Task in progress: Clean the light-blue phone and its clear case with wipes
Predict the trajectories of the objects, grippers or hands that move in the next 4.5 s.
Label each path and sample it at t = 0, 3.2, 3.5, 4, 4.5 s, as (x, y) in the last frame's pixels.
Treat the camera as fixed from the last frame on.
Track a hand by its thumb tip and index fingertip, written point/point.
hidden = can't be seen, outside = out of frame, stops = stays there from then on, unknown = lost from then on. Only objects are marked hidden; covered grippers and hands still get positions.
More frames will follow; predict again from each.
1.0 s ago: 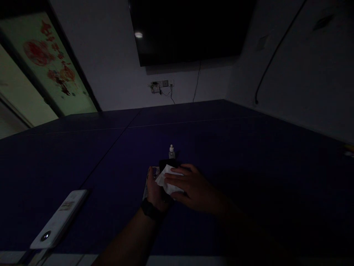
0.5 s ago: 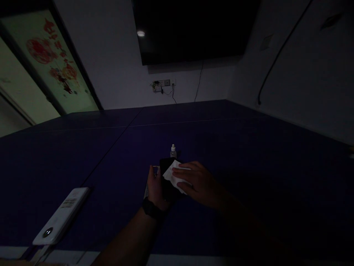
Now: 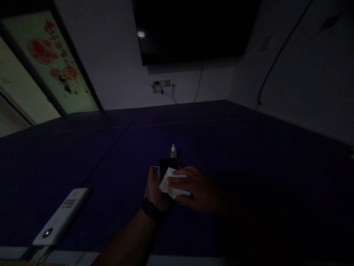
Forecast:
white wipe: (173, 183) (175, 169) stops
right hand: (177, 195)/(167, 183) (183, 181)/(170, 172) (183, 173)/(173, 165) stops

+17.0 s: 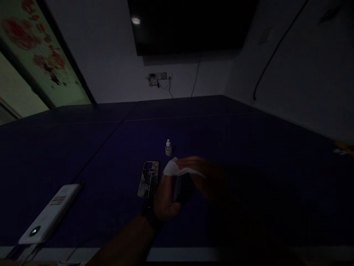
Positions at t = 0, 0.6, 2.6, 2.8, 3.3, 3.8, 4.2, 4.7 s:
light-blue smartphone: (178, 187) (179, 190) (176, 182) (175, 182) (176, 181) (171, 185) (174, 186) (175, 185)
white wipe: (177, 168) (176, 174) (173, 175) (170, 175) (174, 165) (167, 163) (178, 155) (180, 159)
left hand: (181, 203)/(177, 175) (187, 203)/(182, 173) (179, 189)/(177, 164) (177, 189)/(177, 165) (179, 189)/(177, 162) (165, 166)/(175, 160) (178, 167)/(181, 164) (171, 165)/(179, 167)
right hand: (189, 176)/(175, 169) (191, 179)/(175, 177) (185, 185)/(170, 181) (184, 187)/(168, 182) (185, 178)/(171, 170) (172, 176)/(163, 159) (179, 161)/(174, 152) (179, 163)/(174, 157)

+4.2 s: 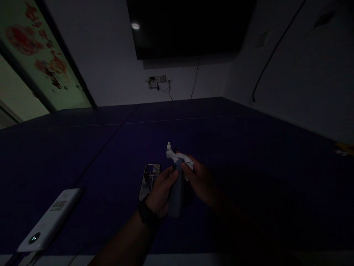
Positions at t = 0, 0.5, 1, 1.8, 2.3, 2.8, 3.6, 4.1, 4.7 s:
white wipe: (180, 158) (182, 161) (172, 167) (176, 167) (175, 163) (173, 167) (178, 165) (175, 163) (174, 168)
left hand: (180, 170)/(182, 167) (172, 168)/(180, 170) (168, 166)/(180, 164) (169, 167)/(181, 164) (167, 166)/(180, 164) stops
right hand: (181, 164)/(176, 155) (180, 166)/(175, 159) (182, 176)/(167, 165) (182, 177)/(168, 170) (182, 174)/(170, 165) (182, 176)/(170, 169) (183, 174)/(170, 167) (181, 174)/(168, 166) (180, 178)/(166, 174)

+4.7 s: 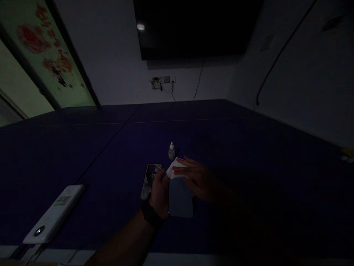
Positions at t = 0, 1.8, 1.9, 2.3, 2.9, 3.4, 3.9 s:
light-blue smartphone: (180, 192) (177, 186) (177, 187) (173, 183) (172, 182) (171, 182) (168, 179)
white wipe: (176, 168) (173, 170) (168, 177) (177, 166) (177, 173) (174, 168) (171, 178)
left hand: (168, 167)/(180, 166) (161, 165)/(176, 164) (160, 165)/(175, 163) (156, 164)/(170, 158) (156, 164)/(169, 158) (155, 164)/(168, 158) (152, 162)/(164, 157)
right hand: (182, 179)/(168, 174) (180, 185)/(165, 179) (179, 190)/(162, 185) (183, 177)/(170, 171) (184, 183)/(170, 180) (183, 181)/(169, 174) (183, 189)/(167, 186)

